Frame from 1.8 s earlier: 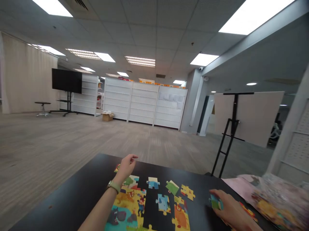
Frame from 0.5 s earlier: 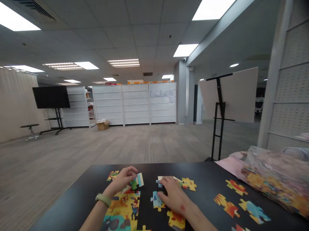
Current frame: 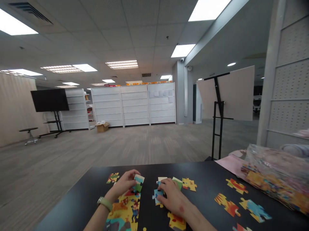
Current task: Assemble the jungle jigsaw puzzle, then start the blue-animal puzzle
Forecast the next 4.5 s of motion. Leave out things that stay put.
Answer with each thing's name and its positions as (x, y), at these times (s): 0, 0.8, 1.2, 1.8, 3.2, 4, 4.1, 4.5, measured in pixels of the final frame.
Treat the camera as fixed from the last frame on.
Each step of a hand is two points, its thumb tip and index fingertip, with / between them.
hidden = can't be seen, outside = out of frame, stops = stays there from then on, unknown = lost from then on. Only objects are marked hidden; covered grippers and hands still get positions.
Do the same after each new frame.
green, teal and cream edge puzzle piece: (138, 183) (136, 187) (138, 186) (136, 188) (164, 218) (188, 201) stops
yellow puzzle piece: (189, 184) (189, 184) (189, 184) (189, 184) (189, 184) (189, 184) (210, 185) (207, 178)
left hand: (137, 183)/(140, 177) (134, 185)/(135, 182) (135, 185)/(138, 183) (134, 194)/(134, 187) (158, 218)/(158, 212) (137, 208)/(139, 182) (137, 207)/(139, 181) (136, 197)/(138, 182)
right hand: (159, 197)/(158, 192) (160, 196)/(158, 192) (161, 197)/(158, 192) (161, 197)/(158, 193) (167, 199)/(166, 191) (219, 199)/(211, 188) (208, 193)/(203, 182) (196, 182)/(195, 173)

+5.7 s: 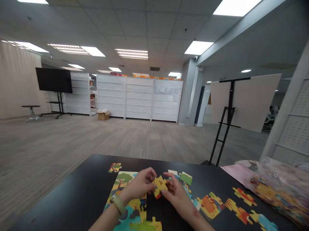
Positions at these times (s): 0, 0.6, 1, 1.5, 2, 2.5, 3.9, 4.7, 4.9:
yellow puzzle piece: (160, 187) (163, 190) (161, 204) (157, 210) (153, 211) stops
red lion mane puzzle piece: (245, 197) (245, 197) (245, 197) (245, 197) (245, 197) (245, 197) (245, 197) (247, 198) (198, 184)
left hand: (158, 188)/(158, 181) (139, 208)/(143, 187) (143, 208)/(146, 187) (148, 214)/(149, 187) (145, 213)/(149, 189) (141, 210)/(146, 188) (141, 208)/(146, 188) (154, 192)/(156, 175) (152, 213)/(154, 189)
right hand: (161, 191)/(162, 177) (167, 192)/(164, 182) (166, 202)/(159, 195) (165, 208)/(159, 205) (178, 190)/(169, 183) (195, 192)/(188, 189) (228, 211)/(220, 197) (252, 199)/(244, 195) (201, 184)/(196, 179)

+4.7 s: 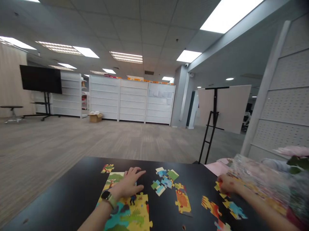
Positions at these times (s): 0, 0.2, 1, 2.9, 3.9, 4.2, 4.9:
orange lion cub puzzle section: (182, 199) (182, 199) (182, 199) (178, 198) (178, 198) (178, 199) (164, 218)
red lion mane puzzle piece: (222, 189) (183, 179) (153, 205) (152, 207) (153, 213) (150, 215) (150, 215)
orange and yellow lion body puzzle piece: (211, 207) (211, 207) (211, 207) hidden outside outside outside
left hand: (144, 188)/(146, 173) (141, 205)/(145, 185) (147, 200)/(144, 198) (149, 206)/(153, 203) (151, 210)/(152, 201) (148, 214)/(150, 198) (147, 211)/(149, 196)
right hand: (224, 189)/(219, 186) (185, 178)/(181, 175) (182, 185)/(177, 186) unknown

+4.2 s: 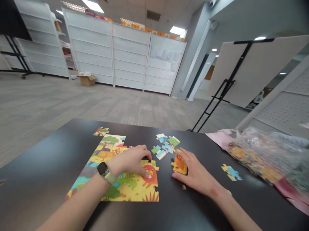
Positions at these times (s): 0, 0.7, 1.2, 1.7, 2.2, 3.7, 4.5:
orange lion cub puzzle section: (181, 164) (165, 179) (164, 177) (164, 179) (163, 178) (184, 189) hidden
left hand: (149, 178)/(151, 163) (148, 175)/(151, 161) (147, 176)/(150, 161) (147, 176)/(151, 161) (147, 177)/(151, 161) (157, 187)/(162, 181) outside/(172, 200)
right hand: (174, 176)/(173, 159) (166, 198)/(161, 184) (167, 194)/(161, 182) (167, 189)/(161, 170) (169, 179)/(164, 164) (167, 211)/(160, 179) (234, 217)/(220, 195)

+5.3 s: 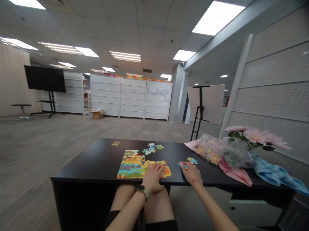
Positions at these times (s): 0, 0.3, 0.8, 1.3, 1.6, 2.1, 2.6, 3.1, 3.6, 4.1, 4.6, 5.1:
green, teal and cream edge puzzle piece: (146, 151) (146, 151) (146, 151) (146, 151) (146, 151) (146, 151) (146, 151) (156, 150) stops
light blue elephant puzzle piece: (152, 150) (152, 150) (152, 150) (152, 150) (152, 150) (152, 150) (157, 150) (161, 151) (161, 150) (161, 150) (163, 151) (164, 154)
green and yellow tree puzzle piece: (116, 143) (116, 143) (116, 143) (116, 143) (116, 143) (118, 144) (118, 144) (124, 146) stops
left hand: (165, 189)/(165, 169) (165, 190)/(165, 169) (166, 190)/(166, 169) (149, 168)/(146, 159) (144, 166)/(146, 159) (120, 143)/(119, 141) (121, 143)/(120, 140) (126, 140)/(123, 143) (125, 142)/(122, 144) stops
right hand: (183, 165)/(183, 165) (181, 168)/(183, 166) (181, 167)/(180, 164) (171, 165)/(171, 159) (143, 167)/(143, 159) (173, 159)/(169, 158) (151, 152)/(146, 149) (160, 151)/(157, 149) (157, 153)/(155, 147) (163, 151)/(158, 145) (166, 151)/(162, 148) (164, 156)/(163, 151)

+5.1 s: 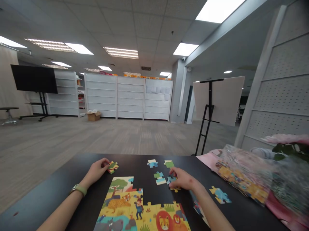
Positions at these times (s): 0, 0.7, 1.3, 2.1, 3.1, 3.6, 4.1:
green, teal and cream edge puzzle piece: (160, 178) (160, 178) (160, 178) (159, 177) (164, 180) (171, 198) (174, 194)
light blue elephant puzzle piece: (173, 183) (161, 194) (160, 197) stops
right hand: (172, 187)/(170, 175) (161, 194)/(160, 183) (162, 196)/(158, 186) (163, 181)/(158, 181) (165, 184)/(162, 170) (171, 198)/(168, 188) (170, 196)/(164, 186)

